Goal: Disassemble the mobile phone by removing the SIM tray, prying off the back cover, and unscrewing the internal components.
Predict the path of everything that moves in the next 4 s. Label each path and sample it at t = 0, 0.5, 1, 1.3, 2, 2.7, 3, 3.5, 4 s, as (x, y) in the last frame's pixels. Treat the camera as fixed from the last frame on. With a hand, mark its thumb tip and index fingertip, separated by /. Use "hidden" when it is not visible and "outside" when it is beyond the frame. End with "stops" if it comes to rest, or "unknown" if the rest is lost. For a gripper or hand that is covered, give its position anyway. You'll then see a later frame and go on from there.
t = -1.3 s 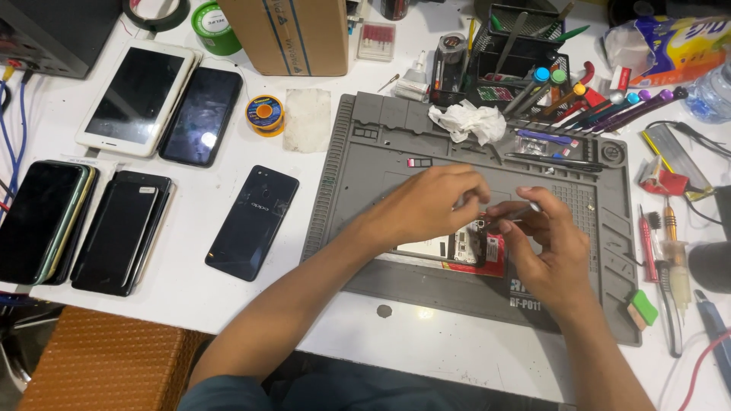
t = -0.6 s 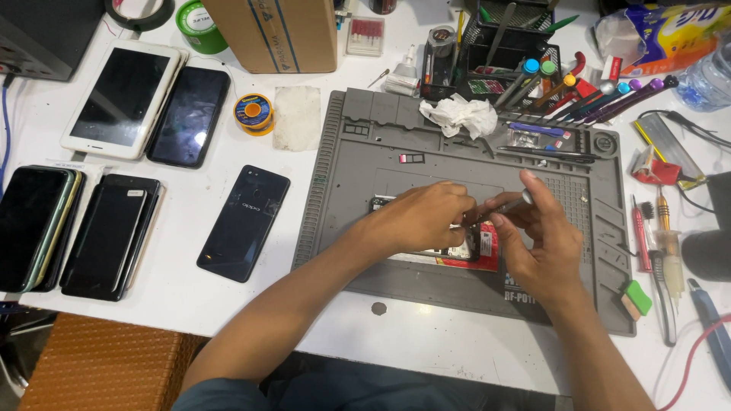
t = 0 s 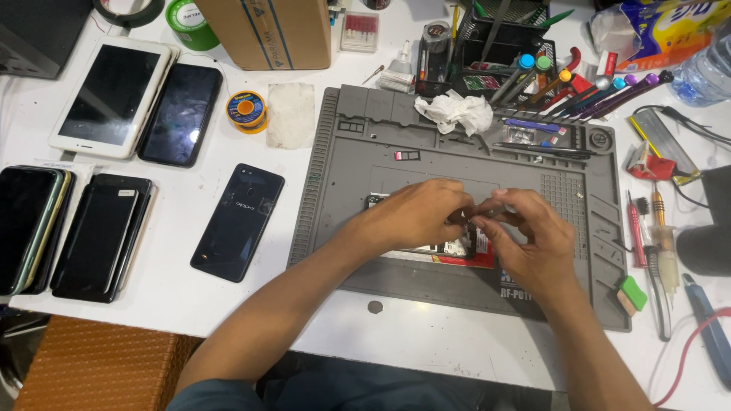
silver precision screwdriver: (492, 211) (499, 207) (486, 206) (490, 206) (507, 200) (477, 210) (479, 200) (489, 192) (489, 193)
left hand: (456, 229)/(464, 218) (467, 222)/(469, 221) (479, 228)/(479, 221) (470, 227)/(471, 221) (448, 211)/(462, 215) (437, 217)/(452, 211) (441, 216)/(462, 199) (432, 220)/(460, 204) (430, 221)/(460, 206)
right hand: (483, 223)/(498, 186) (489, 218)/(503, 183) (485, 218)/(494, 185) (490, 213)/(494, 181) (494, 214)/(535, 160) (464, 222)/(485, 180) (464, 212)/(488, 172) (477, 194)/(512, 153) (477, 194)/(513, 152)

